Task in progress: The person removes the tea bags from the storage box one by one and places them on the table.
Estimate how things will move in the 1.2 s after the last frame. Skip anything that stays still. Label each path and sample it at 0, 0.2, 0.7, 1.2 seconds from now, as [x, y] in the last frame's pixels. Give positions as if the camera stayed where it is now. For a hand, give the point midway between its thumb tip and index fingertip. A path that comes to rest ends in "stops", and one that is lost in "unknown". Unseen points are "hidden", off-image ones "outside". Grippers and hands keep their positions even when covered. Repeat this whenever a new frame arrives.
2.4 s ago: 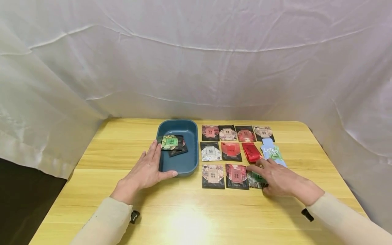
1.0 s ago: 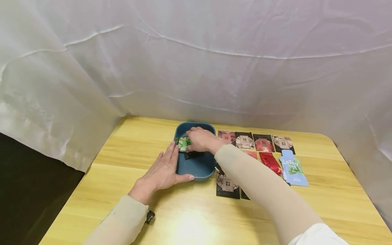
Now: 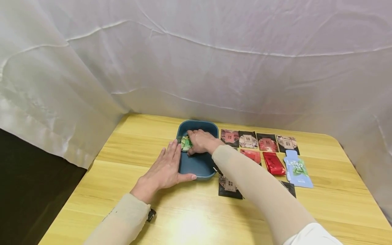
light green and black tea bag: [187, 143] [188, 143] [189, 140] [195, 140]

